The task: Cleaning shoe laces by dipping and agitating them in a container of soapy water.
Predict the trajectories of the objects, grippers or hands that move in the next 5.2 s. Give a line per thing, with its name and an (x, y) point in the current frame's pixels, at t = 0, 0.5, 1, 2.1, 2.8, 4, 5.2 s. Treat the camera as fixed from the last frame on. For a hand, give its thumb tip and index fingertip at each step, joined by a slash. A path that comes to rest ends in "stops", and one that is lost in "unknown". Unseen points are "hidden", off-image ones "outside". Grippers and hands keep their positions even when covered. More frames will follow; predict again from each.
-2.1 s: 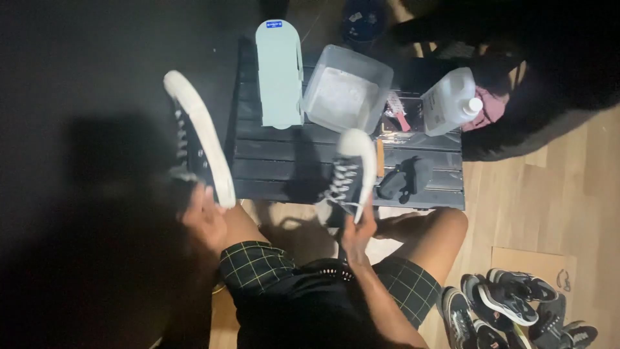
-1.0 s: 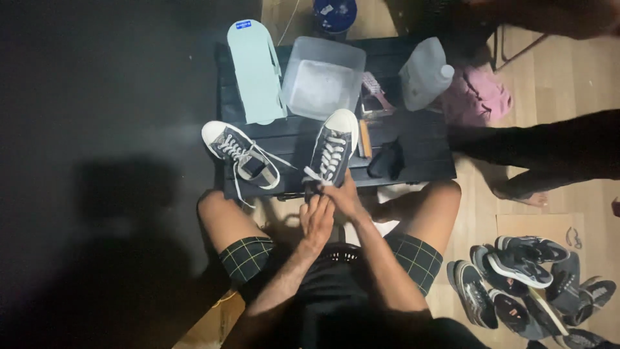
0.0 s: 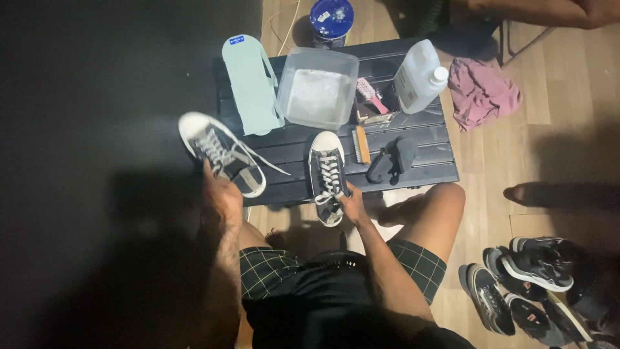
black canvas sneaker with white toe cap: (221, 155) (230, 53) (241, 76) (243, 79) (233, 85) stops
left hand: (215, 180)/(209, 161) (218, 93)/(207, 62) (230, 107)/(222, 85) (247, 102)/(227, 102) (255, 157)/(241, 151) (276, 171)/(276, 171) (316, 190)/(306, 178)
right hand: (330, 188)/(336, 176) (326, 184)/(332, 173) (327, 184)/(331, 174) (324, 182)/(333, 172) (325, 180)/(333, 172) (339, 191)/(344, 179) (347, 186)/(350, 186)

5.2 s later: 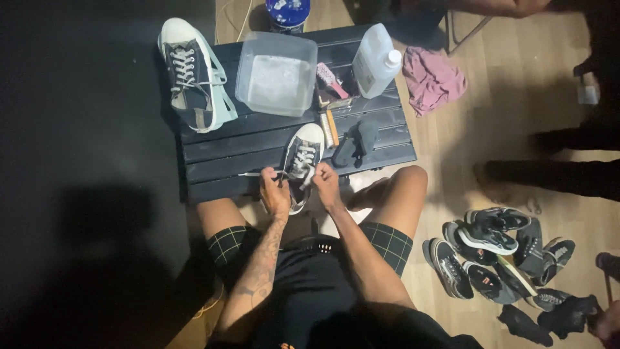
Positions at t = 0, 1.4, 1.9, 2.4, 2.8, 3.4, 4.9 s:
left hand: (284, 182)/(272, 171) (283, 185)/(286, 163) (298, 188)/(303, 176) (282, 174)/(278, 172) (183, 178)/(169, 167) (292, 177)/(288, 178) (287, 177)/(285, 178)
right hand: (314, 176)/(317, 175) (308, 191)/(317, 180) (310, 191)/(317, 175) (316, 189)/(323, 165) (311, 185)/(313, 167) (301, 169)/(304, 169) (345, 168)/(342, 174)

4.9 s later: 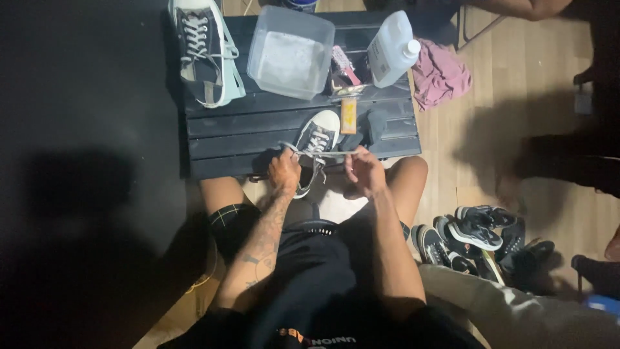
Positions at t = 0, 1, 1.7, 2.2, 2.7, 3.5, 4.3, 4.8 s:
black canvas sneaker with white toe cap: (314, 149) (320, 148) (304, 151) (298, 157) (301, 155) (300, 151) stops
white shoelace: (319, 150) (327, 159) (310, 150) (305, 156) (280, 155) (296, 144) stops
left hand: (295, 157)/(293, 158) (311, 165)/(323, 147) (303, 175)/(308, 174) (294, 173)/(290, 164) (187, 142)/(166, 153) (291, 158)/(286, 162) (292, 169)/(285, 152) (288, 156)/(289, 137)
right hand: (358, 152)/(354, 158) (370, 175)/(393, 167) (322, 173)/(329, 168) (319, 171)/(324, 167) (315, 171)/(320, 169) (300, 157)/(302, 151) (306, 146)/(308, 145) (310, 156)/(316, 145)

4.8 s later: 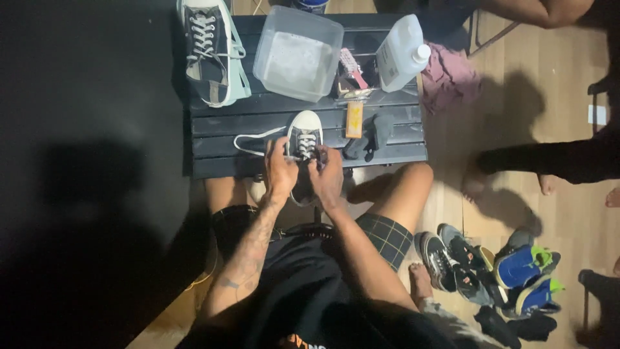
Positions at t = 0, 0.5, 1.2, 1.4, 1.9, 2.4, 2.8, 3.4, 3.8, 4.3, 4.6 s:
white shoelace: (302, 145) (301, 142) (303, 139) (305, 139) (307, 144) (285, 144) (291, 143) (293, 140) (298, 156) (301, 159) (297, 163)
left hand: (290, 160)/(291, 141) (309, 165)/(310, 158) (306, 159)/(315, 150) (301, 149)/(302, 152) (306, 149)/(299, 127) (220, 94)/(219, 95) (290, 154)/(282, 148) (279, 156)/(277, 157) (270, 153)/(270, 156) (266, 149)/(269, 151) (256, 147)/(259, 145)
right hand: (312, 161)/(318, 150) (323, 163)/(326, 165) (320, 161)/(325, 164) (321, 161)/(326, 166) (315, 161)/(321, 164) (319, 161)/(325, 164) (312, 156)/(315, 148) (313, 141)/(309, 144) (331, 163)/(322, 171) (353, 189)/(352, 196) (351, 212)/(340, 211)

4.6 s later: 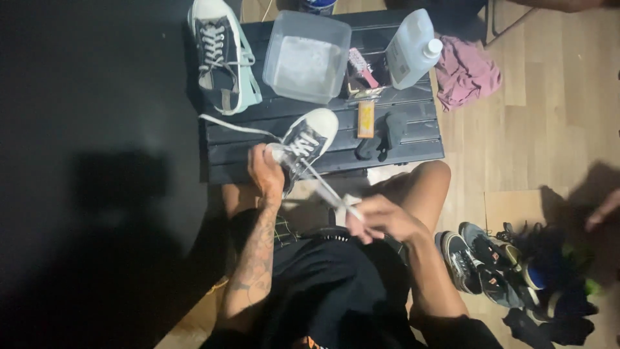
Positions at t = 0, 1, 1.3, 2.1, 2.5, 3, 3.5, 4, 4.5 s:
black canvas sneaker with white toe cap: (304, 147) (302, 145) (301, 153) (304, 150) (303, 147) (304, 154) (303, 147) (307, 151) (288, 133)
white shoelace: (306, 161) (301, 138) (297, 138) (289, 135) (287, 131) (248, 134) (270, 138) (294, 148) (297, 155)
left hand: (266, 147)/(269, 145) (301, 148)/(303, 144) (286, 135)/(289, 136) (245, 112)/(247, 114) (312, 146)/(315, 143) (196, 110)/(165, 109) (287, 153)/(285, 152) (276, 145)/(274, 142) (249, 122)/(248, 120)
right hand: (362, 209)/(351, 209) (305, 164)/(324, 138) (316, 169)/(322, 155) (321, 160)/(327, 153) (317, 156)/(324, 152) (320, 159)/(326, 153) (310, 150)/(305, 140) (327, 174)/(317, 174) (343, 212)/(338, 217)

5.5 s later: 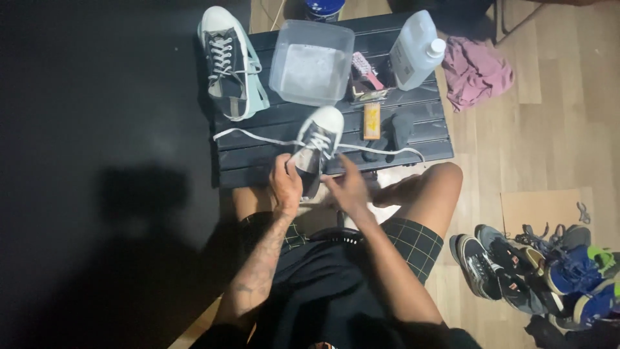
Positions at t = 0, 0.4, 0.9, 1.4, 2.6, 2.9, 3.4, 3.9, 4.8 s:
black canvas sneaker with white toe cap: (316, 150) (318, 157) (319, 159) (317, 159) (318, 156) (316, 154) (318, 160) (318, 166) (319, 153)
white shoelace: (318, 144) (320, 150) (315, 150) (316, 147) (305, 144) (304, 143) (304, 149) (295, 150) (308, 154)
left hand: (289, 161)/(289, 156) (307, 166)/(299, 155) (307, 173)/(300, 158) (304, 169)/(294, 158) (312, 174)/(300, 169) (310, 166)/(303, 167) (312, 168)/(299, 166) (312, 164)/(299, 161) (316, 151)/(322, 139)
right hand: (324, 174)/(342, 154) (321, 152)/(327, 148) (322, 141)/(324, 149) (318, 141)/(318, 138) (322, 118)/(317, 126) (327, 126)/(313, 128) (350, 113)/(328, 104) (304, 104)/(294, 100) (324, 164)/(332, 154)

